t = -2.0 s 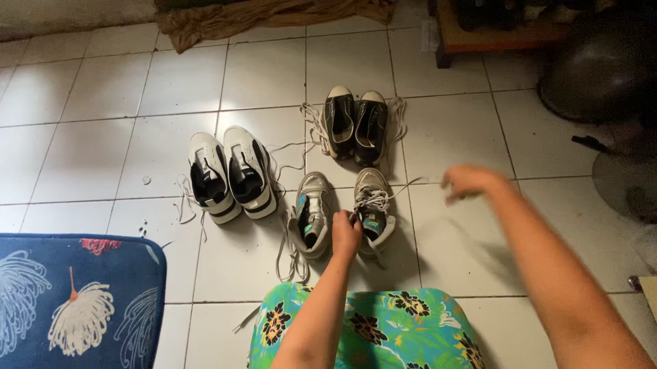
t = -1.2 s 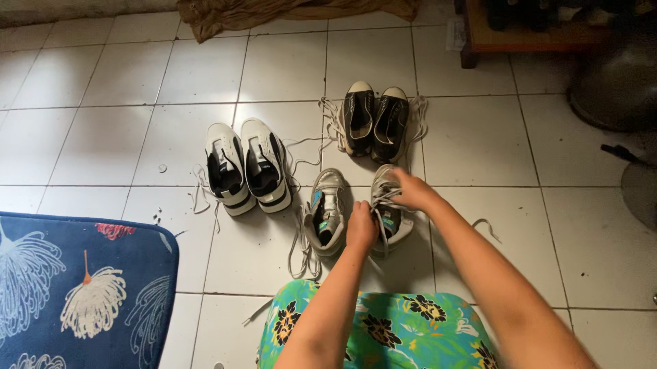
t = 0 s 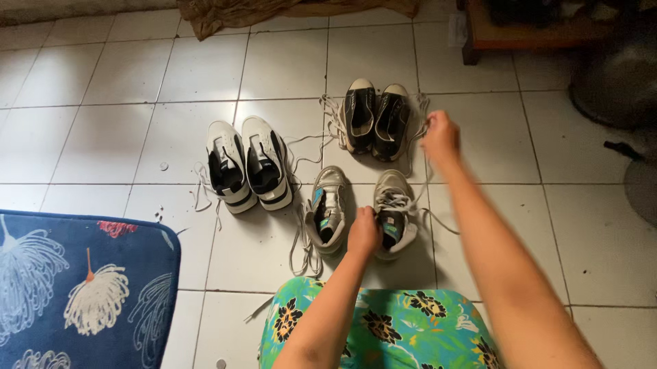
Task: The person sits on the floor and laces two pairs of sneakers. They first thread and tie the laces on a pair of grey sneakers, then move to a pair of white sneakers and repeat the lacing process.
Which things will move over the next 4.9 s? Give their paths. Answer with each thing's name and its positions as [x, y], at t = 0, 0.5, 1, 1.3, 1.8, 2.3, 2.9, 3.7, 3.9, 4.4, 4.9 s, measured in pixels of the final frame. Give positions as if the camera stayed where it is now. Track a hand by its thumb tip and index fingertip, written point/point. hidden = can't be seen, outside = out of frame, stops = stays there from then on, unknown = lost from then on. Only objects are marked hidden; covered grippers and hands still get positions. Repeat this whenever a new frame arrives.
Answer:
grey shoelace: [421, 192] [392, 205] [402, 209] [383, 209] [385, 198] [393, 178] [395, 184] [428, 180] [418, 196] [395, 198] [407, 185]
left hand: [377, 224]/[372, 215] [378, 212]/[368, 204] [372, 212]/[368, 204] [382, 214]/[369, 202] [376, 218]/[367, 198] [369, 211]/[366, 193] [372, 216]/[367, 194] [374, 220]/[369, 198] [374, 221]/[370, 199] [372, 217]/[377, 215] [368, 213]/[372, 210]
right hand: [426, 129]/[419, 129] [396, 209]/[396, 205] [401, 199]/[401, 205] [383, 213]/[384, 209] [388, 193]/[388, 186] [412, 165]/[403, 160] [414, 147]/[417, 150] [383, 178]/[380, 176] [420, 141]/[419, 141] [402, 188]/[402, 195] [425, 158]/[432, 159]

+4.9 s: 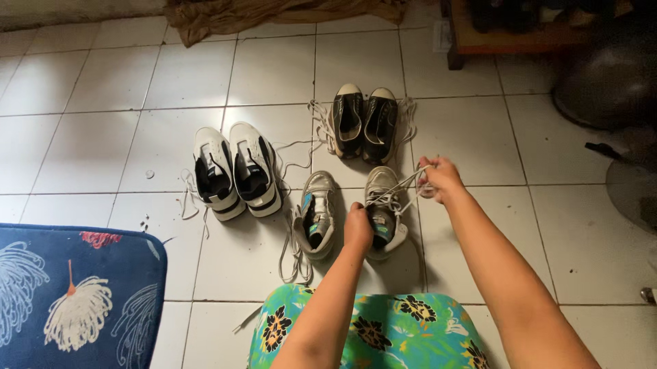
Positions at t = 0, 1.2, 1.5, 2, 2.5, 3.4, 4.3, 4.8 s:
grey shoelace: [402, 188] [419, 175] [385, 198] [382, 198] [389, 194] [410, 189] [394, 191] [422, 191]
left hand: [364, 216]/[368, 213] [364, 217]/[366, 214] [367, 216]/[360, 201] [363, 212]/[364, 209] [364, 207]/[368, 206] [353, 215]/[357, 217] [355, 213]/[360, 215] [366, 214]/[364, 202]
right hand: [421, 160]/[427, 161] [474, 154]/[486, 144] [390, 200]/[395, 201] [382, 184]/[384, 189] [398, 168]/[402, 173] [435, 156]/[440, 135] [400, 136]/[400, 140] [458, 165]/[466, 170]

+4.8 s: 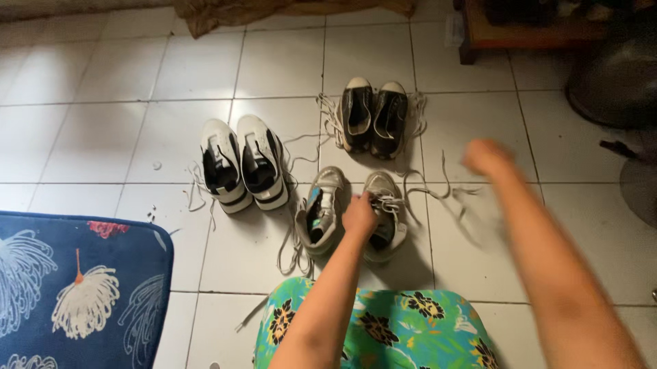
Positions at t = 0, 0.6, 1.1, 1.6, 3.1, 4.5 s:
grey high-top sneaker: [383, 214] [384, 219] [382, 220] [382, 222] [374, 215] [390, 226]
grey shoelace: [426, 191] [408, 195] [390, 201] [384, 201] [417, 133] [387, 207]
left hand: [370, 213]/[368, 201] [384, 198]/[381, 195] [376, 183]/[377, 185] [366, 176]/[365, 169] [401, 241]/[388, 220] [373, 212]/[368, 210]
right hand: [463, 166]/[471, 170] [392, 218]/[399, 189] [397, 229]/[403, 200] [398, 226]/[402, 206] [466, 71]/[464, 74] [379, 205]/[383, 204]

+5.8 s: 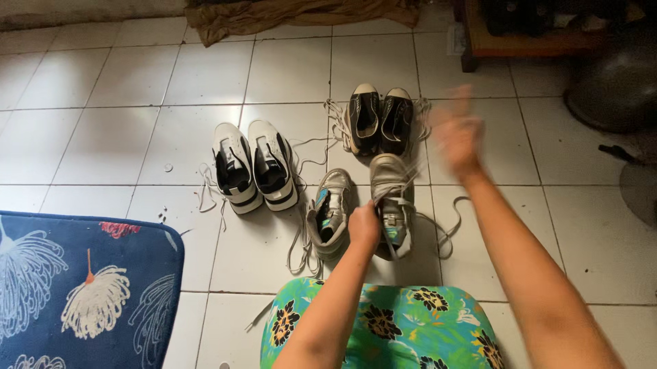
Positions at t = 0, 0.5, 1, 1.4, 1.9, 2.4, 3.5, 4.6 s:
grey high-top sneaker: [392, 204] [402, 208] [395, 214] [403, 206] [401, 198] [386, 192] [379, 191] [374, 182]
grey shoelace: [404, 192] [395, 198] [432, 161] [415, 185] [410, 185] [389, 180] [447, 174] [423, 186]
left hand: [374, 208]/[377, 206] [382, 205]/[381, 201] [376, 215]/[375, 210] [388, 193]/[387, 188] [377, 195]/[376, 191] [369, 196]/[360, 186] [356, 192]/[352, 187] [352, 187]/[348, 183]
right hand: [436, 141]/[425, 133] [404, 196]/[401, 183] [515, 92]/[515, 93] [413, 175]/[396, 165] [434, 167]/[435, 165] [396, 184]/[398, 187] [531, 133]/[560, 134] [497, 203]/[493, 181]

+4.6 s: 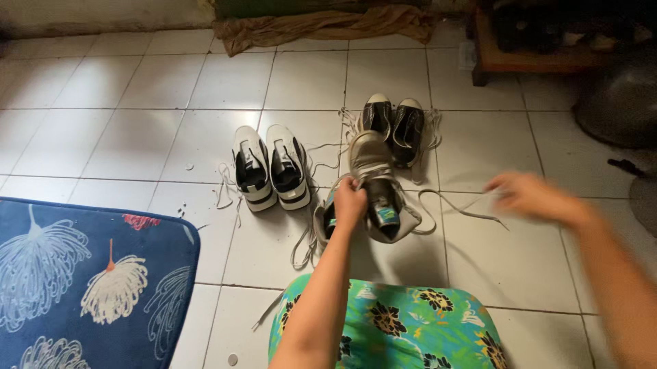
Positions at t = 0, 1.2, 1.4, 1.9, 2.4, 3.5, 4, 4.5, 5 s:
grey high-top sneaker: [379, 188] [409, 200] [410, 195] [407, 201] [393, 203] [394, 199] [392, 194] [387, 187] [388, 188]
grey shoelace: [426, 192] [405, 174] [431, 164] [402, 177] [416, 177] [402, 174] [428, 197] [400, 193] [395, 183]
left hand: [357, 191]/[354, 188] [393, 185]/[395, 177] [389, 189]/[388, 180] [393, 189]/[391, 179] [374, 196]/[372, 188] [377, 191]/[373, 187] [369, 193]/[363, 186] stops
right hand: [496, 209]/[493, 188] [421, 172]/[424, 172] [449, 141]/[451, 148] [417, 179]/[406, 172] [473, 131]/[465, 114] [439, 133]/[425, 132] [439, 182]/[437, 178] [410, 200]/[404, 205] [402, 182]/[406, 180]

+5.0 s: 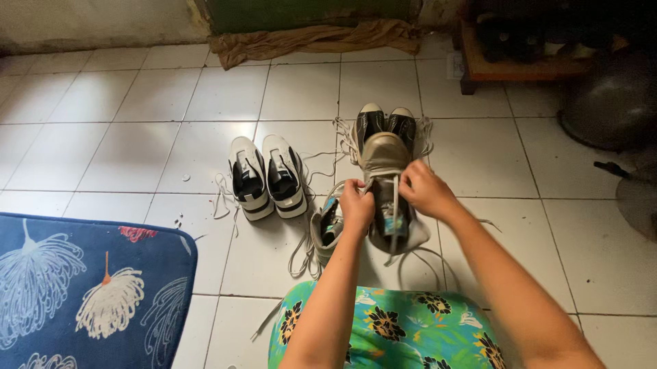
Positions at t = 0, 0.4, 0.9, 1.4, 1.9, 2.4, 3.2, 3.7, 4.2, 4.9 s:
grey high-top sneaker: [389, 192] [385, 198] [386, 196] [383, 194] [368, 201] [399, 195] [390, 225] [398, 227] [400, 235] [401, 231]
grey shoelace: [395, 187] [402, 196] [441, 175] [457, 165] [473, 158] [396, 184] [476, 153] [485, 169] [492, 181] [452, 219]
left hand: [368, 193]/[362, 186] [359, 194]/[356, 189] [358, 191]/[356, 187] [356, 190]/[354, 184] [347, 197]/[345, 192] [376, 193]/[374, 185] [372, 221]/[369, 215] [380, 215]/[377, 212] [406, 214]/[400, 183] [393, 215]/[387, 208]
right hand: [402, 185]/[407, 183] [430, 207]/[437, 207] [535, 156]/[551, 156] [593, 96]/[625, 106] [560, 112]/[588, 95] [408, 182]/[407, 172] [590, 33]/[579, 59] unknown

